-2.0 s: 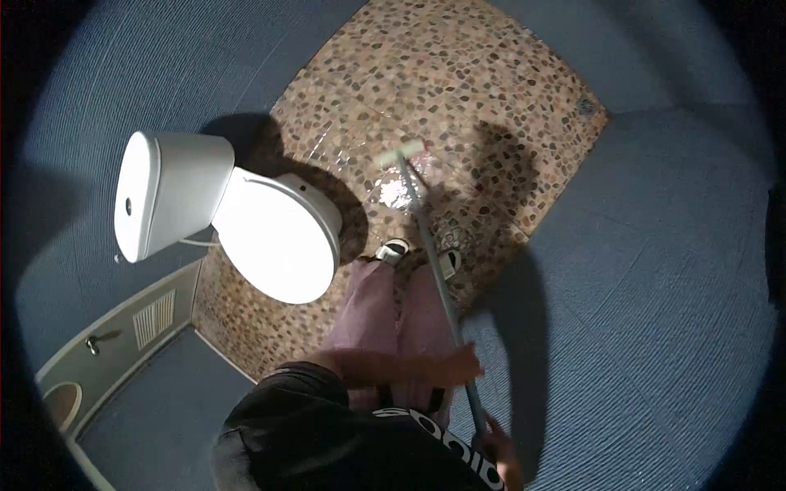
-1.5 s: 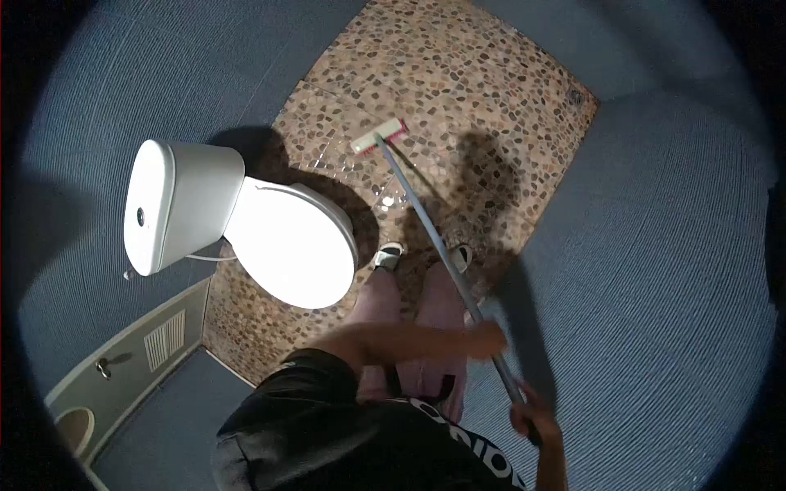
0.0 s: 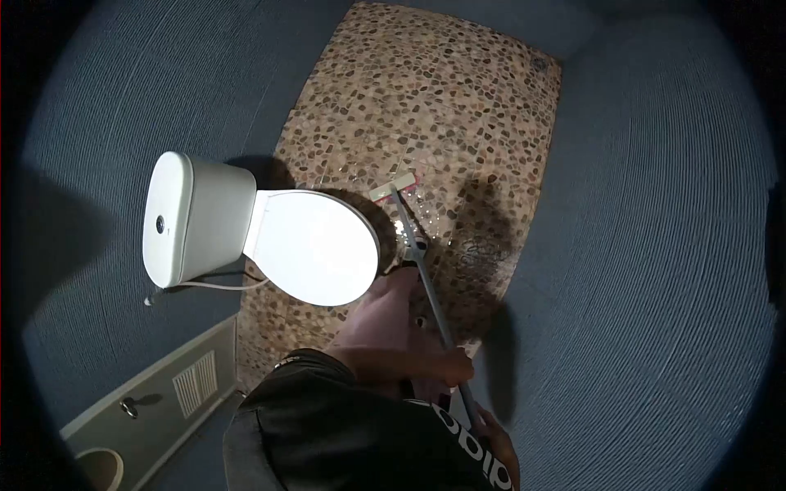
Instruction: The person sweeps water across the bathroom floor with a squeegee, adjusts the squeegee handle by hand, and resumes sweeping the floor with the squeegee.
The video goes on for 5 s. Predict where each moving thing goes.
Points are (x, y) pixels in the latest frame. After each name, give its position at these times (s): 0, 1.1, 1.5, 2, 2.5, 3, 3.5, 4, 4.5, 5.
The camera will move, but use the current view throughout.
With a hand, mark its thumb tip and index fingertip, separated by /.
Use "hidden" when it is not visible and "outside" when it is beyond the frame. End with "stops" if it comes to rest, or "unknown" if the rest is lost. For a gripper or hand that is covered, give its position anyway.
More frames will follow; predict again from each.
long-handled floor squeegee: (436, 309) (451, 217) (430, 197) (431, 194) (433, 195) (429, 197) (428, 228) (431, 276) (374, 318) (365, 354)
left hand: (449, 377)/(453, 373) (488, 272)/(493, 264) (474, 258)/(475, 257) (477, 257)/(480, 253) (477, 256)/(479, 254) (471, 261)/(472, 259) (455, 285)/(458, 283) (440, 326)/(445, 323) (388, 363)/(385, 357) (372, 399)/(369, 395)
right hand: (476, 419)/(474, 402) (552, 309)/(541, 300) (537, 291)/(529, 287) (539, 282)/(531, 282) (540, 284)/(531, 283) (534, 294)/(526, 292) (509, 332)/(503, 322) (450, 393)/(452, 377) (355, 427)/(361, 413) (346, 445)/(346, 433)

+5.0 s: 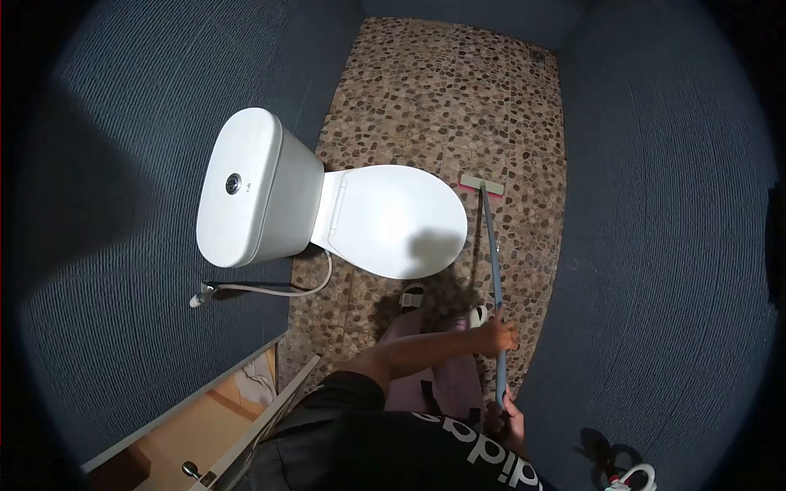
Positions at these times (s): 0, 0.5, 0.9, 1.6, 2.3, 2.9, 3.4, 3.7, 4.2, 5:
long-handled floor squeegee: (497, 292) (492, 294) (488, 295) (472, 297) (400, 317) (329, 329) (298, 366) (299, 382) (273, 374) (271, 370)
left hand: (503, 350)/(502, 345) (501, 351)/(494, 355) (496, 358)/(487, 359) (473, 358)/(478, 360) (349, 340)/(357, 335) (278, 358)/(282, 354) (237, 403)/(250, 393) (252, 417)/(257, 411) (223, 400)/(227, 398) (217, 394)/(223, 392)
right hand: (509, 397)/(500, 385) (502, 394)/(491, 394) (494, 399)/(489, 386) (495, 369)/(496, 356) (415, 304)/(418, 301) (361, 323)/(362, 316) (336, 356)/(336, 346) (332, 369)/(332, 358) (306, 365)/(309, 355) (306, 360)/(310, 352)

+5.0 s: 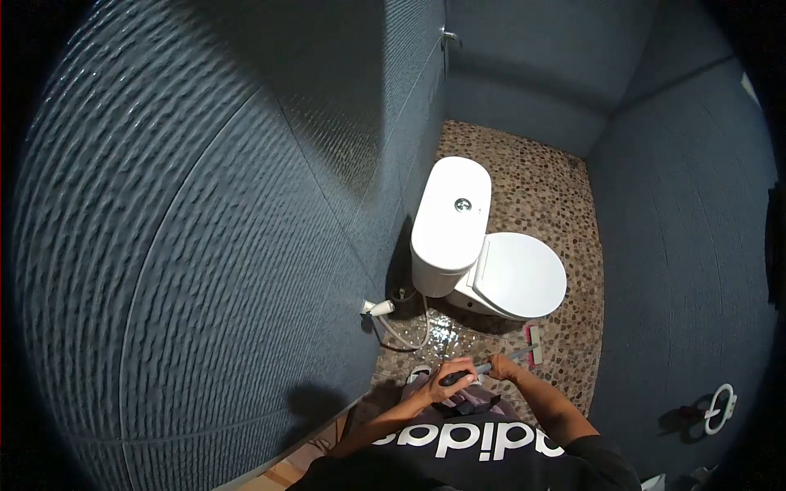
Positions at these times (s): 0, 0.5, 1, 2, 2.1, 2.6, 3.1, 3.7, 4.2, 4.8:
long-handled floor squeegee: (485, 368) (485, 370) (484, 369) (484, 370) (484, 370) (484, 371) (482, 371) (476, 373) (475, 371) (462, 376)
left hand: (472, 379)/(471, 380) (470, 380)/(470, 380) (470, 379)/(470, 381) (469, 379)/(469, 380) (469, 380)/(469, 381) (469, 380)/(469, 381) (468, 380)/(468, 380) (457, 380)/(457, 382) (456, 376)/(456, 378) (446, 378)/(448, 380)
right hand: (484, 374)/(485, 368) (481, 377)/(490, 371) (484, 376)/(490, 372) (485, 376)/(486, 371) (485, 377)/(488, 372) (486, 376)/(484, 370) (485, 376)/(487, 370) (475, 379)/(481, 375) (474, 379)/(478, 373) (460, 382)/(464, 375)

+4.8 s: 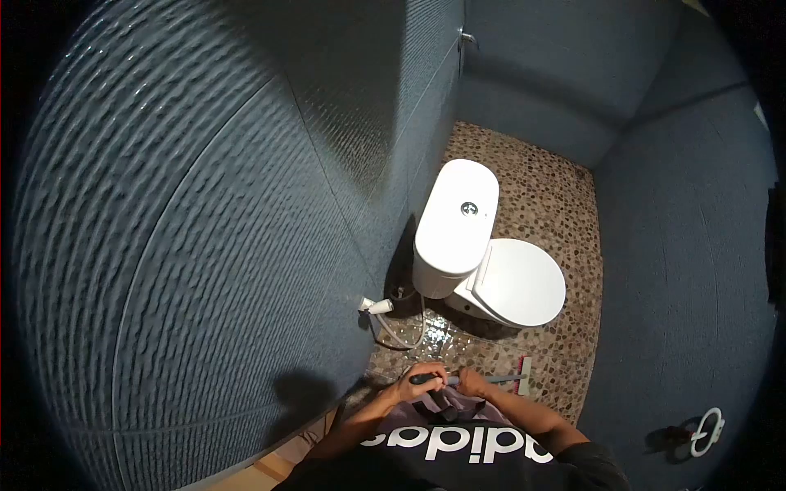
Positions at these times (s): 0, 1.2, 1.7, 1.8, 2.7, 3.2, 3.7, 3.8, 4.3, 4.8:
long-handled floor squeegee: (456, 381) (448, 381) (439, 381) (444, 378) (436, 380) (440, 377) (444, 372) (453, 378) (458, 374) (451, 377)
left hand: (441, 382)/(442, 384) (433, 382)/(436, 383) (421, 375)/(423, 379) (430, 374)/(432, 378) (421, 374)/(425, 377) (426, 371)/(429, 374) (429, 364)/(432, 368) (436, 373)/(438, 375) (438, 376)/(440, 377) (431, 379)/(433, 378)
right hand: (453, 386)/(457, 379) (448, 390)/(453, 384) (438, 388)/(444, 385) (444, 387)/(450, 384) (436, 392)/(438, 385) (440, 387)/(444, 384) (441, 382)/(446, 375) (448, 384)/(451, 377) (453, 380)/(456, 373) (447, 381)/(451, 377)

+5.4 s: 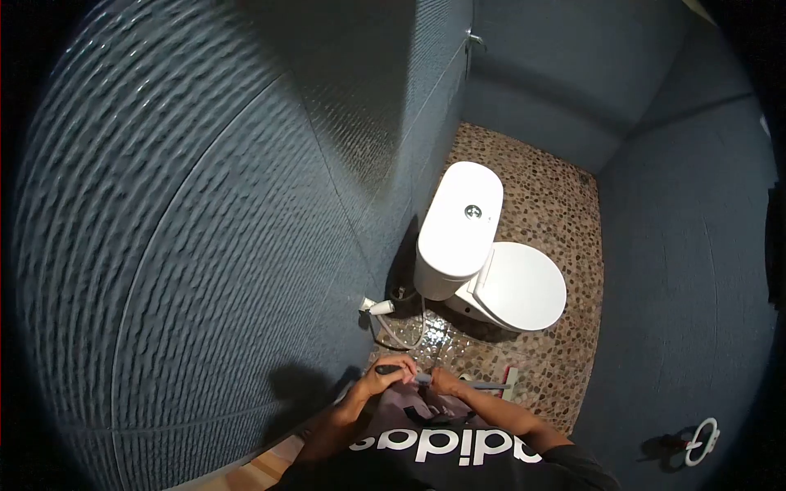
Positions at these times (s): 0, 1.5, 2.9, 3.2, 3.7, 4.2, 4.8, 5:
long-handled floor squeegee: (429, 379) (441, 382) (448, 369) (451, 369) stops
left hand: (409, 375)/(413, 375) (427, 378)/(431, 378) (436, 349)/(440, 357) (439, 345)/(442, 357) (440, 348)/(441, 359) (445, 352)/(445, 363) stops
right hand: (430, 387)/(435, 382) (441, 391)/(444, 384) (443, 381)/(443, 374) (448, 379)/(447, 372) stops

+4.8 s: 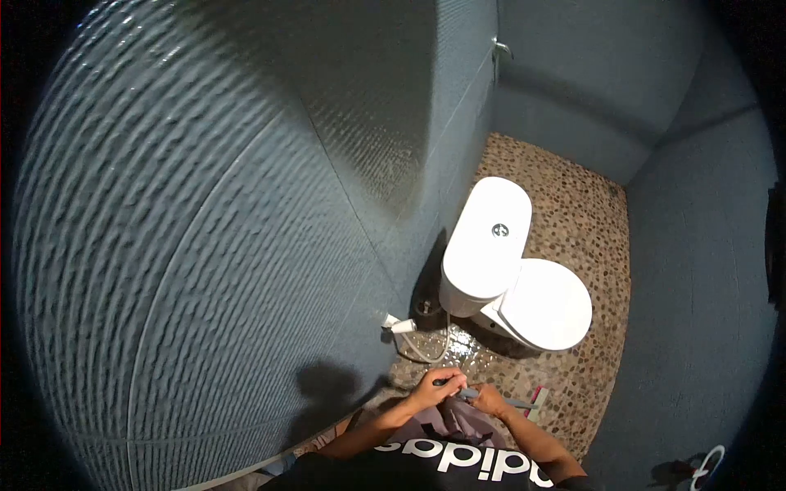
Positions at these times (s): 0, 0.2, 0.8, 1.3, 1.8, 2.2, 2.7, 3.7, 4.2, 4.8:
long-handled floor squeegee: (472, 393) (472, 394) (475, 393) (476, 393) (476, 394) (477, 393) (477, 392) (489, 380) (508, 379) (545, 372)
left hand: (463, 379)/(463, 388) (464, 379)/(463, 388) (467, 379)/(466, 388) (466, 379)/(465, 389) (467, 380)/(465, 389) (468, 380)/(467, 389) (469, 378)/(467, 387) (481, 365)/(481, 373) (499, 367)/(498, 376) (546, 357)/(546, 367)
right hand: (468, 402)/(468, 394) (469, 401)/(469, 393) (472, 400)/(471, 394) (469, 401)/(470, 394) (470, 401)/(471, 395) (471, 400)/(472, 394) (472, 399)/(471, 393) (485, 390)/(483, 383) (500, 386)/(502, 382) (534, 382)/(530, 373)

